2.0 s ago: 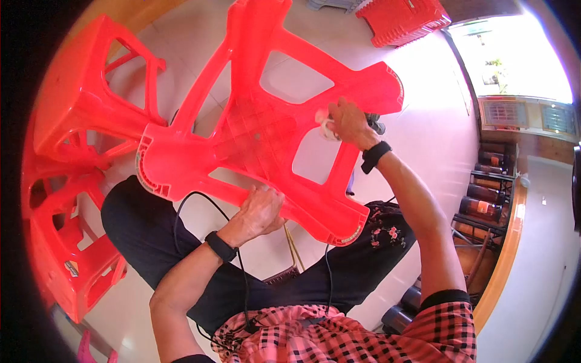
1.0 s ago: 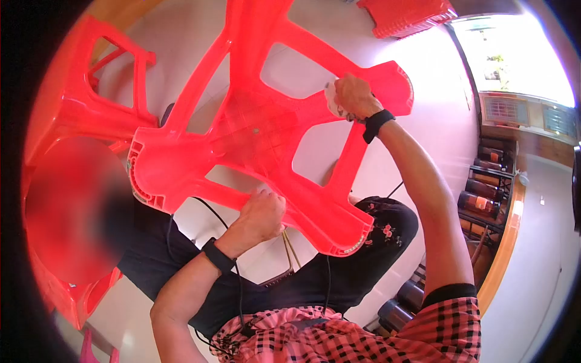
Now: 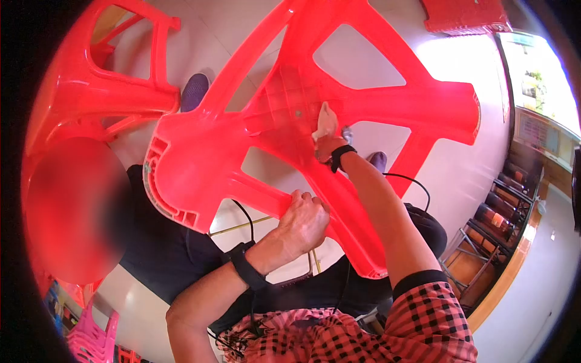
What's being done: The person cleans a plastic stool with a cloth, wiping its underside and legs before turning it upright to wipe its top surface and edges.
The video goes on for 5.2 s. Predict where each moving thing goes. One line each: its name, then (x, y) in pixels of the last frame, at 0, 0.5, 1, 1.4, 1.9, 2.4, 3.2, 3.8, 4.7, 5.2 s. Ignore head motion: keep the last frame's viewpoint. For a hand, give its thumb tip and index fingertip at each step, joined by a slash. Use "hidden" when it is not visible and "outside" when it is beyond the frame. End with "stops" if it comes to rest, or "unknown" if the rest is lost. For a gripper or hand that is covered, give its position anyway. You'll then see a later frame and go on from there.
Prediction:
red plastic stool: (298, 118) (302, 127) (309, 129) (304, 128) (321, 128) (307, 133) (303, 120) (297, 129) (316, 177) (309, 180)
gray striped cloth: (345, 138) (353, 187) (381, 190) (442, 135) (372, 180) (418, 186) (346, 136) (403, 154) (258, 127) (245, 140)
white cloth: (326, 123) (321, 172) (348, 178) (363, 141) (363, 141) (363, 141) (364, 119) (382, 151) hidden hidden
left hand: (314, 228)/(314, 211) (318, 226)/(315, 214) (320, 222)/(314, 214) (318, 220)/(313, 212) (321, 217)/(319, 211) (313, 227)/(310, 211) (309, 239)/(313, 211) (309, 229)/(310, 206) (163, 124)/(150, 117) (164, 111)/(176, 114)
right hand: (322, 155)/(319, 149) (354, 191)/(346, 188) (386, 195)/(386, 185) (409, 134)/(412, 132) (378, 184)/(372, 166) (438, 177)/(434, 172) (350, 130)/(358, 111) (402, 145)/(405, 139) (267, 117)/(271, 109) (230, 133)/(236, 130)

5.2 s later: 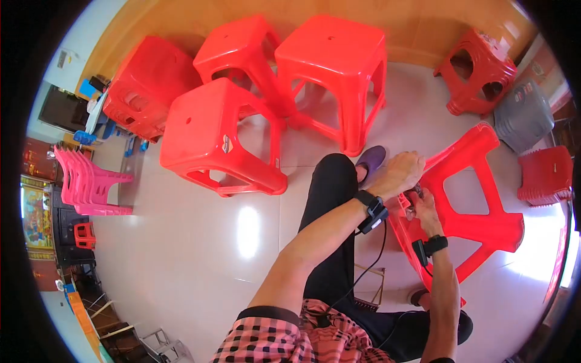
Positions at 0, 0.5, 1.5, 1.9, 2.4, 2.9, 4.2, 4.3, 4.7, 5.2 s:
red plastic stool: (449, 221) (458, 230) (446, 225) (444, 223) (439, 223) (438, 223) (445, 227) (446, 226) (457, 239) (463, 251)
gray striped cloth: (413, 200) (422, 195) (411, 254) (478, 257) (473, 266) (474, 295) (426, 275) (429, 272) (430, 257) (434, 247)
white cloth: hidden hidden (430, 246) (447, 258) (468, 275) (487, 291) (443, 265) (448, 262) (455, 252) (460, 241)
left hand: (423, 156)/(415, 160) (426, 155)/(419, 158) (418, 151)/(402, 150) (415, 150)/(404, 148) (408, 143)/(396, 141) (410, 140)/(396, 140) (428, 154)/(411, 152) (430, 155)/(411, 155) (423, 169)/(413, 178) (413, 195)/(412, 201)
right hand: (410, 190)/(411, 192) (429, 200)/(432, 192) (418, 262)/(422, 248) (496, 259)/(501, 253) (474, 273)/(479, 263) (477, 303)/(481, 296) (417, 277)/(433, 266) (423, 273)/(438, 261) (432, 261)/(443, 247) (422, 259)/(446, 240)

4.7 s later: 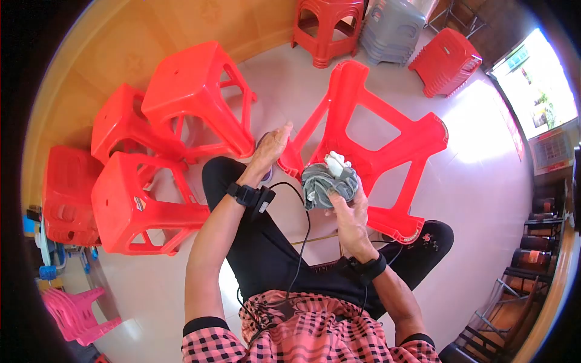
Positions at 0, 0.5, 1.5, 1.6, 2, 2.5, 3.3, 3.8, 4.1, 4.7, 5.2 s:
red plastic stool: (363, 159) (364, 161) (356, 167) stops
gray striped cloth: (327, 185) (318, 174) (293, 184) (294, 183) (297, 172) (296, 182) (294, 166) (259, 161) (279, 167) (282, 166) (284, 167)
white cloth: (337, 163) (329, 151) (295, 165) (296, 163) (290, 147) (304, 167) (284, 143) (250, 138) (279, 145) (286, 146) (287, 148)
left hand: (287, 124)/(288, 137) (275, 147)/(287, 153) (303, 193)/(288, 148) (303, 185)/(287, 146) (298, 153)/(283, 132) (309, 196)/(295, 155) (281, 163)/(270, 131) (261, 154)/(247, 126) (281, 165)/(272, 132) (284, 165)/(277, 133) (286, 167)/(276, 133)
right hand: (328, 187)/(335, 170) (314, 190)/(327, 161) (319, 209)/(325, 190) (317, 213)/(324, 192) stops

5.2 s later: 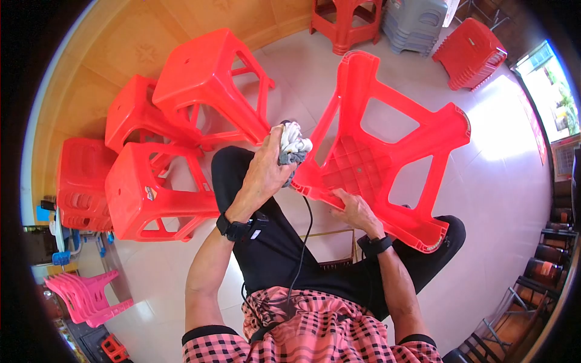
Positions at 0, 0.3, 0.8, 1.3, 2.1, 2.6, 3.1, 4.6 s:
red plastic stool: (368, 162) (369, 162) (367, 164) (365, 161) (368, 163) (376, 162) (392, 159) (379, 154)
gray striped cloth: (290, 160) (279, 165) (284, 188) (340, 234) (329, 233) (332, 215) (361, 192) (360, 192)
white cloth: (294, 140) (283, 139) (317, 192) (350, 205) (341, 214) (330, 193) (353, 166) (374, 173)
left hand: (292, 160)/(283, 124) (285, 166)/(270, 123) (314, 230)/(314, 189) (336, 235)/(333, 180) (334, 242)/(334, 199) (330, 221)/(326, 177) (351, 188)/(349, 160) (304, 155)/(288, 136)
right hand: (332, 208)/(334, 190) (333, 208)/(335, 190) (333, 210)/(333, 194) (340, 206)/(332, 194) (334, 211)/(335, 196) (339, 205)/(345, 181) (363, 197)/(366, 178) (381, 175)/(371, 167)

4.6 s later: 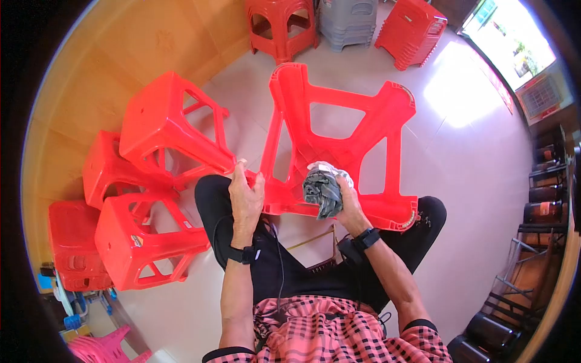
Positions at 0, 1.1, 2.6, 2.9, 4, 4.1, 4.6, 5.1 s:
red plastic stool: (329, 152) (321, 139) (323, 140) (332, 154) (334, 153) (333, 155) (331, 151) (339, 155)
gray striped cloth: (322, 192) (288, 155) (273, 150) (279, 178) (416, 85) (414, 85) (418, 129) (408, 154)
white cloth: (330, 172) (282, 134) (264, 131) (266, 156) (404, 89) (403, 90) (387, 123) (383, 150)
left hand: (259, 173)/(241, 159) (261, 170)/(252, 161) (256, 164)/(253, 162) (257, 163)/(248, 155) (259, 169)/(254, 159) (259, 168)/(254, 158) (259, 169)/(253, 158) (263, 166)/(256, 155)
right hand: (337, 171)/(327, 167) (278, 140)/(281, 140) (265, 136)/(269, 128) (265, 164)/(268, 154) (404, 91)/(411, 82) (403, 95)/(407, 83) (387, 123)/(387, 115) (385, 154)/(388, 153)

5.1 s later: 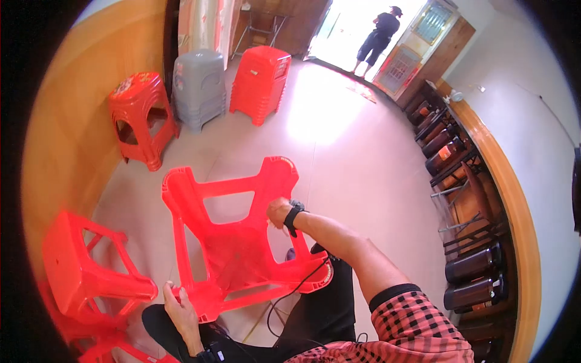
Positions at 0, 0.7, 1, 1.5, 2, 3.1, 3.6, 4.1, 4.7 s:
red plastic stool: (236, 247) (238, 250) (230, 252) (223, 264) (228, 261) (254, 256) (261, 250) (246, 223) (235, 219)
gray striped cloth: (294, 207) (288, 213) (295, 204) (301, 259) (298, 264) (303, 332) (305, 329) (289, 280) (257, 277)
white cloth: (271, 216) (269, 204) (272, 217) (281, 258) (276, 266) (291, 309) (281, 284) (272, 259) (245, 259)
left hand: (181, 288)/(170, 281) (182, 287)/(172, 278) (181, 287)/(171, 278) (181, 282)/(172, 274) (181, 278)/(172, 271) (286, 303)/(277, 281) (309, 289)/(310, 277) (249, 229)/(245, 220) (210, 257)/(189, 244)
right hand: (274, 218)/(277, 216) (271, 212)/(270, 204) (273, 216)/(275, 213) (287, 259)/(290, 251) (278, 272)/(283, 267) (294, 319)/(285, 319) (292, 314)/(287, 313) (274, 265)/(276, 239) (245, 259)/(243, 246)

